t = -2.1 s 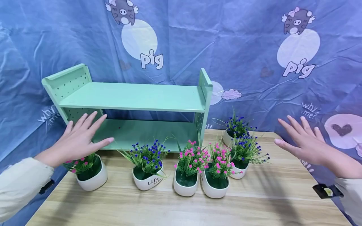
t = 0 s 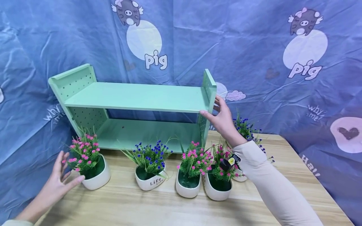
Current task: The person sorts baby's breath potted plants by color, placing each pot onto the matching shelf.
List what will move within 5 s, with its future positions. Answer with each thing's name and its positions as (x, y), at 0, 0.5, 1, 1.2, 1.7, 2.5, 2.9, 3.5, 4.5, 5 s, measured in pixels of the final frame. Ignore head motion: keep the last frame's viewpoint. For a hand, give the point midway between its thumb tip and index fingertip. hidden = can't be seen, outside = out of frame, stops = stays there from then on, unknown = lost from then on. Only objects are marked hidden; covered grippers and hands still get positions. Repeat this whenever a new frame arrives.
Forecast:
pink baby's breath in white pot: (92, 166) (92, 166) (91, 166) (93, 166) (98, 164) (96, 163) (96, 163) (93, 160) (74, 125) (72, 86)
left hand: (72, 164) (87, 172) (94, 170) (96, 173) (94, 176) (95, 174) (97, 173) (95, 171) (86, 137) (80, 96)

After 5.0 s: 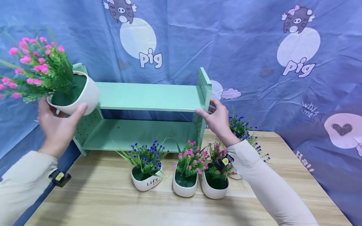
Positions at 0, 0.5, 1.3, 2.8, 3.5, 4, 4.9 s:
pink baby's breath in white pot: (63, 85) (75, 72) (80, 71) stops
left hand: (72, 95) (76, 78) (79, 77) (75, 77) (70, 81) (67, 88) (76, 126)

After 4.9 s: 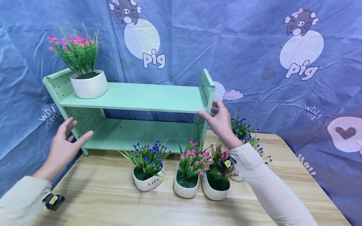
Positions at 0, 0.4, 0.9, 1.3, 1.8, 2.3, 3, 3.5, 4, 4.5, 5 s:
blue baby's breath in white pot: (148, 168) (148, 168) (148, 168) (148, 168) (148, 168) (147, 168) (148, 168) (148, 168) (141, 156) (135, 151) (124, 143)
left hand: (79, 124) (88, 142) (106, 159) (122, 168) (137, 175) (143, 176) (145, 176) (146, 176) (138, 165) (131, 159) (121, 151)

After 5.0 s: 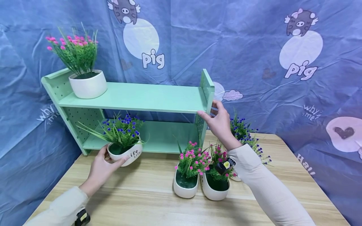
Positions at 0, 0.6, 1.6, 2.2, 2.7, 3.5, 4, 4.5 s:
blue baby's breath in white pot: (123, 144) (113, 136) (107, 130) (107, 127) (107, 124) stops
left hand: (120, 151) (109, 144) (104, 138) (104, 135) (105, 133) (105, 131) (104, 131) (106, 134)

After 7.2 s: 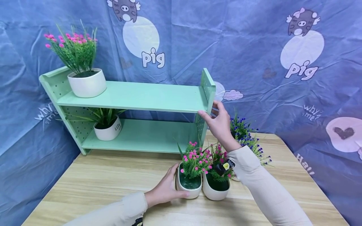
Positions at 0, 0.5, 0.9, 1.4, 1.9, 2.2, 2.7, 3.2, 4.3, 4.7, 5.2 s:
pink baby's breath in white Life pot: (191, 175) (190, 174) (186, 173) (186, 173) (185, 172) (183, 170) (183, 170) (183, 170) (176, 168) (174, 167) (173, 165)
left hand: (188, 178) (188, 177) (176, 175) (181, 177) (183, 177) (179, 176) (181, 175) (181, 175) (175, 175) (174, 174) (172, 173)

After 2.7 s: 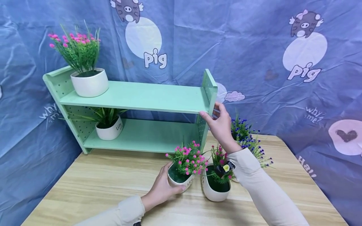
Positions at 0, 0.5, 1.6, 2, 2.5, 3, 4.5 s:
pink baby's breath in white Life pot: (183, 171) (183, 171) (177, 168) (175, 168) (173, 166) (170, 159) (131, 83)
left hand: (182, 176) (181, 176) (176, 175) (174, 175) (172, 173) (169, 165) (126, 87)

